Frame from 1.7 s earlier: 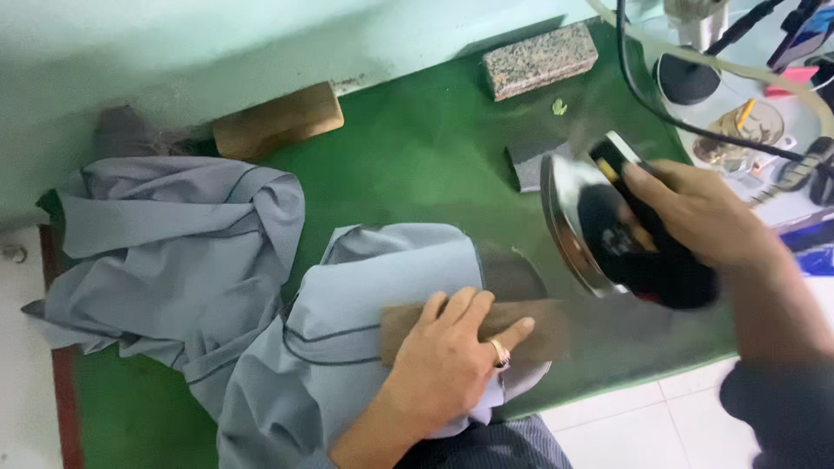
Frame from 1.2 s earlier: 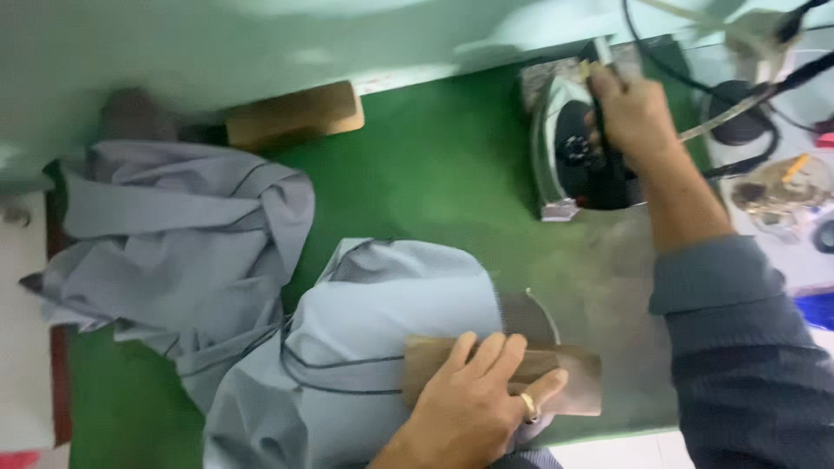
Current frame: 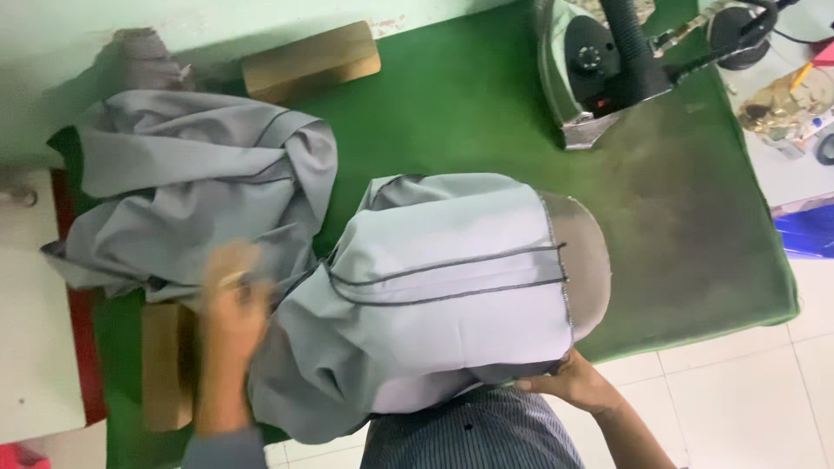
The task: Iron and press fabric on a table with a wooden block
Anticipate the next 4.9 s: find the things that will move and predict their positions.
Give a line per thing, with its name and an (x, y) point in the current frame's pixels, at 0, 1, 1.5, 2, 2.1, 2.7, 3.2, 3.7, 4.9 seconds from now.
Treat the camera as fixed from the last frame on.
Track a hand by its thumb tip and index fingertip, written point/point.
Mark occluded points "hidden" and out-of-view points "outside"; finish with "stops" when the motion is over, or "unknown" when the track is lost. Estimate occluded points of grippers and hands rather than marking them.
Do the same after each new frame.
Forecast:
gray garment with dark seams: (424, 293) (458, 308) (466, 321) (459, 328) (459, 325) (449, 332) (446, 328) (437, 335) (437, 335)
left hand: (265, 289)/(255, 256) (330, 289)/(327, 280) (335, 267)/(326, 261) (339, 300)/(334, 287) (333, 312)/(336, 278) (485, 343)/(464, 264) (356, 250)/(326, 276) (375, 269)/(384, 234) (532, 337)/(486, 258)
right hand: (520, 391)/(512, 357) (606, 248)/(605, 242) (635, 247)/(631, 239) (623, 276)/(618, 267) (635, 290)/(620, 261) (500, 328)/(476, 269) (497, 337)/(473, 270) (499, 338)/(476, 269) (592, 14)/(628, 70)

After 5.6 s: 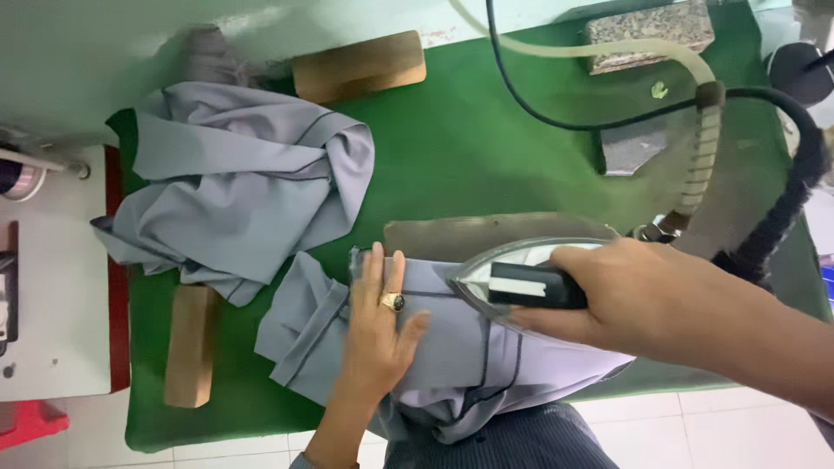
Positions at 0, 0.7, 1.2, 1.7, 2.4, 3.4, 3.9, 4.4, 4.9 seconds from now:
steam iron with black handle: (560, 287) (437, 277) (500, 288) (564, 294) (654, 289) (674, 105) (661, 104) stops
wooden block: (192, 345) (192, 345) (194, 338) (254, 313) (451, 286) (511, 271) (244, 325) (209, 357) (209, 357)
gray garment with dark seams: (456, 341) (456, 341) (456, 341) (456, 341) (456, 341) (456, 341) (456, 341) (475, 346) (500, 369)
left hand: (429, 322)/(397, 259) (473, 429)/(455, 390) (219, 338)/(172, 321) (234, 311)/(237, 302) (485, 335)/(515, 286) (531, 309)/(579, 277) (268, 340)/(237, 299) (507, 289)/(514, 265) (475, 350)/(430, 332)
right hand: (518, 324)/(585, 315) (344, 312)/(427, 293) (407, 309)/(484, 292) (507, 299)/(556, 293) (622, 270)/(696, 296) (697, 14)/(694, 67) (668, 130)/(674, 118) (647, 305)/(669, 312) (673, 372)/(699, 360)

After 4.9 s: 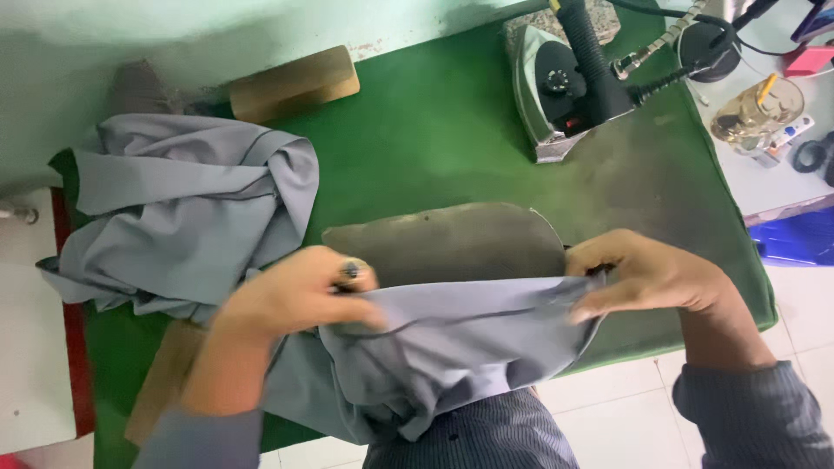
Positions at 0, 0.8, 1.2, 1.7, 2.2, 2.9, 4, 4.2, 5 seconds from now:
steam iron with black handle: (571, 89) (571, 89) (571, 89) (571, 89) (571, 89) (571, 89) (523, 288) (474, 283) (362, 283)
gray garment with dark seams: (437, 349) (419, 348) (416, 348) (429, 348) (428, 349) (410, 354) stops
left hand: (385, 327)/(343, 316) (316, 307)/(300, 309) (313, 317)/(287, 322) (325, 316)/(308, 319) (310, 301)/(305, 291) (395, 352)/(360, 279) (379, 328)/(339, 266) (315, 305)/(314, 272) (578, 360)/(563, 355)
right hand: (573, 324)/(597, 310) (616, 318)/(607, 314) (550, 305)/(555, 285) (574, 253)/(585, 268) (581, 254)/(576, 252) (583, 185)/(586, 139) (485, 338)/(551, 303) (416, 337)/(485, 301) (246, 349)/(335, 299)

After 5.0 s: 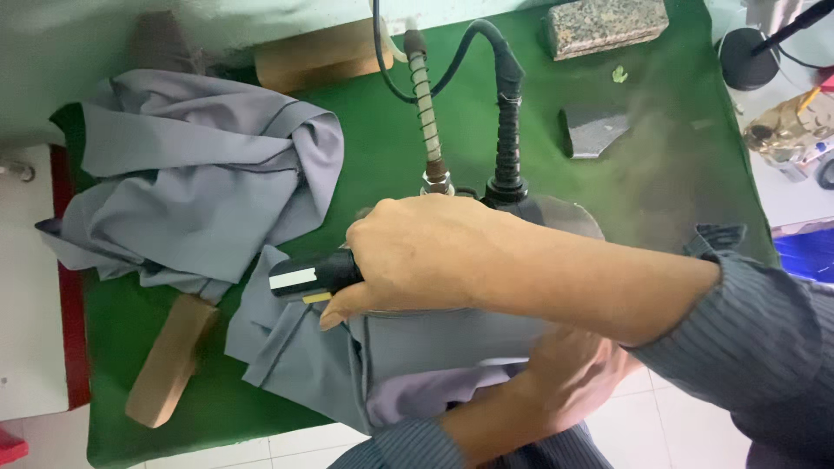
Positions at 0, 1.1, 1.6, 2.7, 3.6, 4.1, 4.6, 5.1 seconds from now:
steam iron with black handle: (410, 267) (577, 259) (575, 257) (615, 251) (628, 71) (612, 77) stops
wooden block: (172, 360) (172, 360) (172, 360) (465, 271) (445, 231) (359, 180) (335, 210) (335, 210)
gray garment with dark seams: (410, 345) (410, 345) (410, 345) (410, 345) (410, 345) (410, 345) (424, 343) (439, 383)
left hand: (631, 361)/(615, 356) (418, 301)/(386, 221) (228, 305)/(186, 283) (488, 321)/(500, 266) (438, 314)/(451, 253) (379, 210)/(371, 166) (335, 282)/(334, 296) (397, 387)/(391, 366)
right hand: (318, 330)/(407, 282) (553, 263)/(627, 272) (558, 256)/(633, 268) (619, 235)/(660, 239) outside/(648, 25) (635, 144)/(633, 124) (447, 293)/(443, 284) (554, 344)/(561, 322)

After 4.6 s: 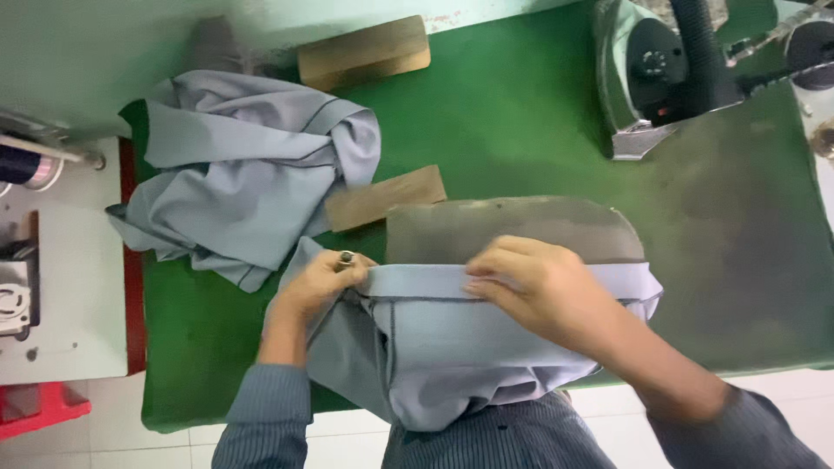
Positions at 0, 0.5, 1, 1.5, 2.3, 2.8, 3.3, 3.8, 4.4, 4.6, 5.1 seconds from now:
gray garment with dark seams: (450, 339) (457, 382) (496, 369) (455, 338) (376, 333) (450, 282) (443, 265) (443, 270) (442, 274) (443, 272) (431, 281)
left hand: (366, 273)/(365, 286) (419, 378)/(414, 357) (369, 366)/(352, 357) (335, 237)/(355, 230) (181, 210)/(189, 217) (542, 174)/(535, 178) (468, 319)/(457, 265) (524, 335)/(524, 333) (533, 327)/(537, 316) (559, 344)/(559, 313) (578, 367)/(568, 316)
right hand: (473, 291)/(469, 282) (579, 350)/(588, 328) (747, 348)/(748, 303) (679, 363)/(680, 349) (510, 463)/(524, 465) (526, 404)/(524, 404) (491, 351)/(471, 315) (580, 352)/(566, 338) (551, 329)/(554, 317) (622, 345)/(619, 335) (564, 395)/(562, 421)

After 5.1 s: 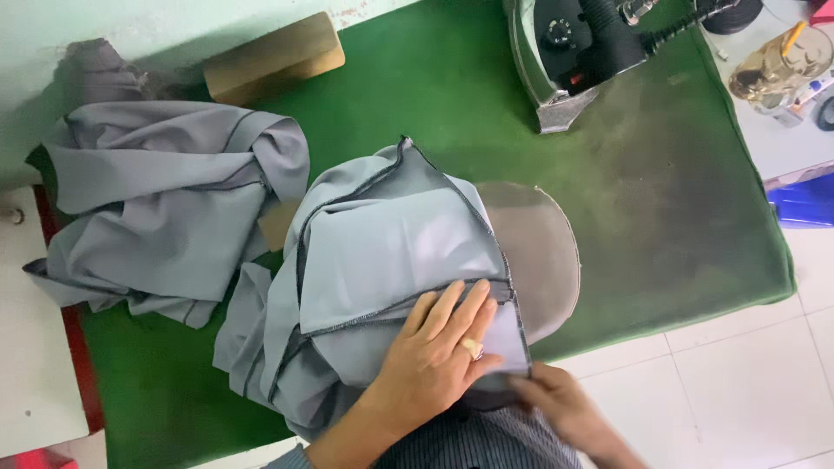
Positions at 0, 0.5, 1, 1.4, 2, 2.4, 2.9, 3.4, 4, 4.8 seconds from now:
steam iron with black handle: (571, 44) (571, 44) (571, 44) (571, 44) (627, 223) (550, 294) (392, 311) (392, 323) (489, 293) (457, 304)
left hand: (506, 360)/(491, 309) (476, 367)/(468, 315) (433, 377)/(407, 315) (511, 363)/(482, 295) (507, 380)/(472, 300) (426, 370)/(382, 307) (445, 456)/(424, 424) (527, 399)/(529, 391) (406, 379)/(331, 319) (374, 230)/(389, 243)
right hand: (516, 380)/(518, 406) (462, 368)/(466, 296) (456, 363)/(469, 293) outside (621, 220)/(649, 207) (513, 360)/(558, 333) (252, 418)/(330, 358) (253, 427)/(329, 372) (420, 340)/(481, 331) (367, 387)/(424, 352)

